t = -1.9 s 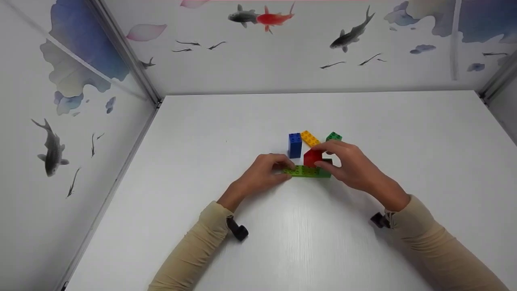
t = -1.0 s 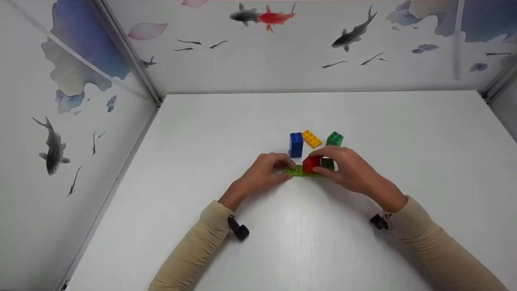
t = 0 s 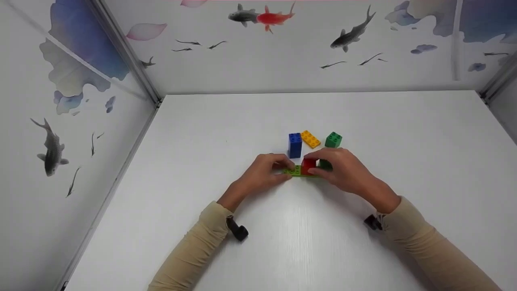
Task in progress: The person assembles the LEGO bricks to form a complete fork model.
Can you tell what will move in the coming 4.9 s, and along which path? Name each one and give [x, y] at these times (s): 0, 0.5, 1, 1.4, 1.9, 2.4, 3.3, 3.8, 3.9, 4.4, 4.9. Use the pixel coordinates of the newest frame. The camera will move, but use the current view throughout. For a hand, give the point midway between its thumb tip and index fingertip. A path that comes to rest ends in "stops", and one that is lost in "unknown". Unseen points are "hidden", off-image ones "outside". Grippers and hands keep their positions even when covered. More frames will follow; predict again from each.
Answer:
right hand: [311, 168] [309, 167] [309, 168] [309, 169] [309, 169] [310, 169] [313, 168] [317, 156] [322, 149] [333, 147] [333, 147]

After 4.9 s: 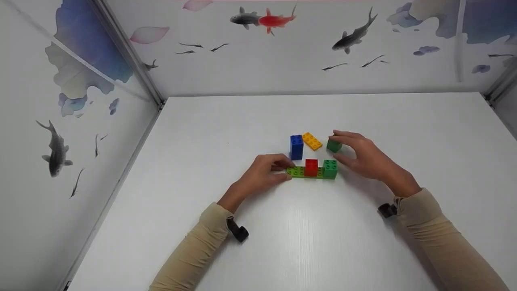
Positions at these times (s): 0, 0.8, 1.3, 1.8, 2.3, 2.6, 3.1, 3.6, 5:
green square brick: [334, 144] [337, 148] [337, 149] [335, 147] [333, 146] [331, 145] [326, 144] [318, 147] [293, 162]
right hand: [335, 150] [339, 150] [340, 149] [338, 147] [336, 146] [335, 145] [331, 144] [323, 148] [297, 164]

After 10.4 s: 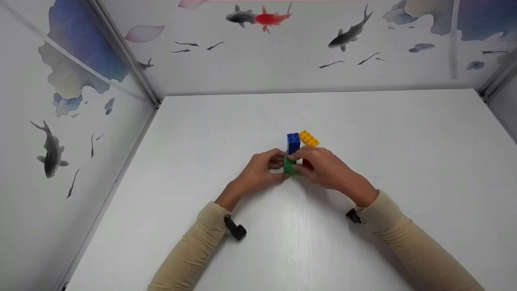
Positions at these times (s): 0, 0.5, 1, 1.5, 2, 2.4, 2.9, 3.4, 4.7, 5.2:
right hand: [296, 166] [296, 167] [296, 167] [297, 167] [296, 166] [296, 165] [302, 155] [316, 141] stops

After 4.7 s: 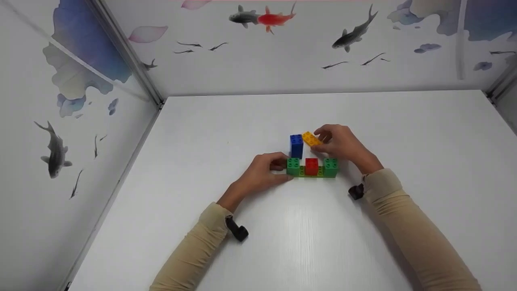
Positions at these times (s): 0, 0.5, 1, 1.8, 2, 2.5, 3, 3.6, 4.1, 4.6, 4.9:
red square brick: [312, 167] [312, 167] [312, 167] [312, 167] [311, 159] [312, 152] [314, 153] [313, 152] [314, 153] [315, 156] [316, 158]
green square brick: [293, 167] [293, 167] [293, 167] [294, 164] [292, 159] [293, 152] [295, 152] [295, 152] [295, 152] [296, 155] [297, 156]
green square brick: [330, 167] [330, 167] [330, 167] [331, 169] [332, 160] [334, 151] [335, 153] [335, 152] [335, 152] [336, 155] [336, 158]
long lime green plate: [311, 175] [311, 175] [311, 175] [311, 175] [311, 167] [312, 161] [313, 162] [313, 161] [314, 161] [315, 164] [315, 166]
flat yellow brick: [313, 140] [314, 140] [321, 146] [323, 149] [320, 149] [313, 166] [311, 169] stops
left hand: [296, 172] [296, 172] [296, 172] [297, 169] [296, 164] [298, 158] [299, 155] [299, 155] [299, 156] [299, 158] [299, 160]
right hand: [317, 144] [319, 144] [328, 149] [331, 153] [334, 153] [327, 162] [326, 166] [328, 164] [332, 161] [338, 161] [339, 164]

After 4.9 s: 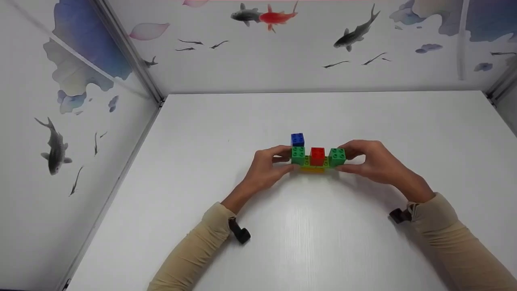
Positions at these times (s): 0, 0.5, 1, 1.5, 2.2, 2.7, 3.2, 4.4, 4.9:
left hand: [300, 159] [299, 159] [299, 160] [298, 161] [298, 162] [297, 163] [298, 163] [295, 143] [296, 143]

